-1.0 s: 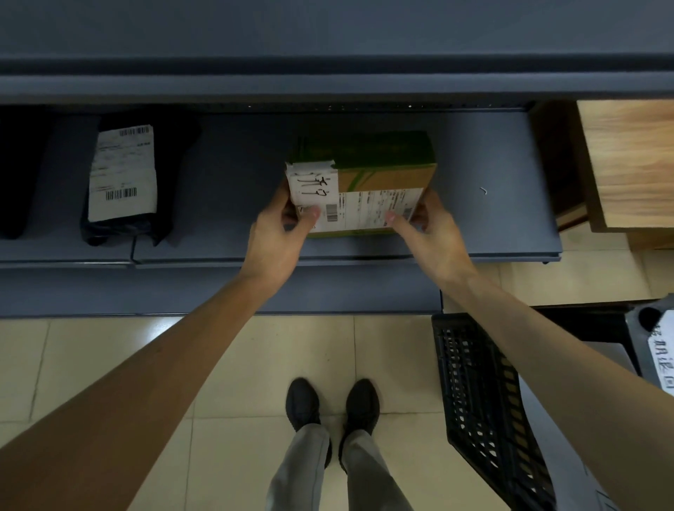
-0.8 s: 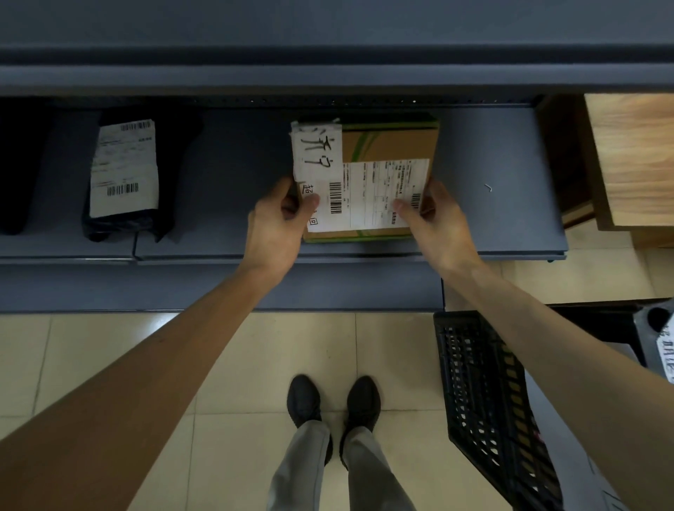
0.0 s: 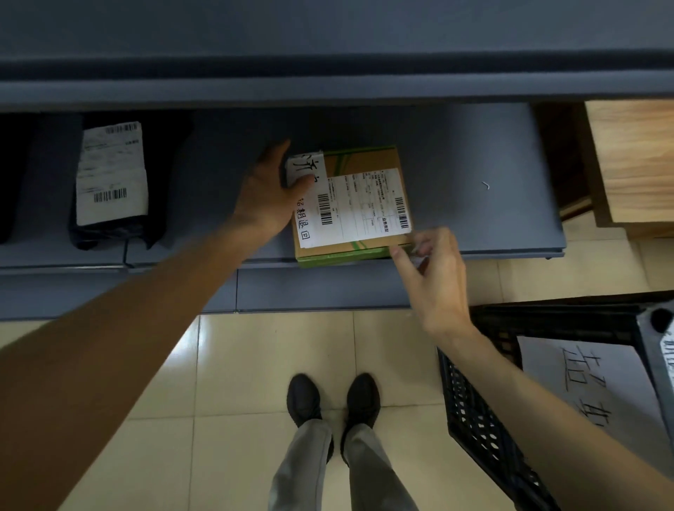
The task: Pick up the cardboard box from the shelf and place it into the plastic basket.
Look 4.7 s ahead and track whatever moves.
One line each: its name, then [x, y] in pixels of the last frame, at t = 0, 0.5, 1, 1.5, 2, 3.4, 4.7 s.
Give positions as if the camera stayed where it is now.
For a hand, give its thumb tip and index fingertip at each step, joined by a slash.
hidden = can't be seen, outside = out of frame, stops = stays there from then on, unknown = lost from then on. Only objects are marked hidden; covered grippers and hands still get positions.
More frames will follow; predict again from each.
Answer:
brown and green cardboard box with white labels: [351, 205] [354, 205] [342, 214] [338, 221] [338, 281] hidden hidden
left hand: [307, 171]/[286, 134] [308, 175]/[302, 171] [295, 225]/[294, 252] [288, 235]/[301, 255] [256, 302]/[266, 251] unknown
right hand: [393, 250]/[412, 241] [386, 239]/[395, 235] [392, 206]/[386, 211] [396, 216]/[385, 216] [418, 282]/[405, 251] unknown

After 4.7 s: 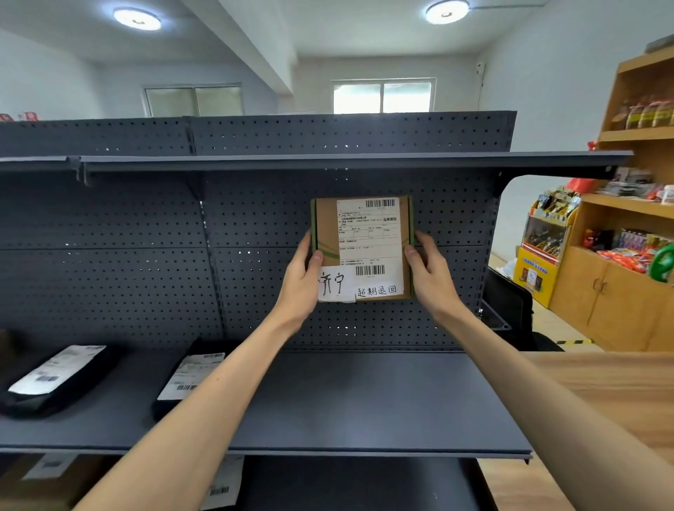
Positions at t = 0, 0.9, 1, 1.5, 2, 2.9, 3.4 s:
brown and green cardboard box with white labels: [362, 249] [652, 276] outside outside outside outside outside
left hand: [317, 254]/[313, 231] [577, 254]/[580, 234] [633, 267]/[649, 240] outside outside outside outside
right hand: [409, 246]/[409, 232] outside outside unknown

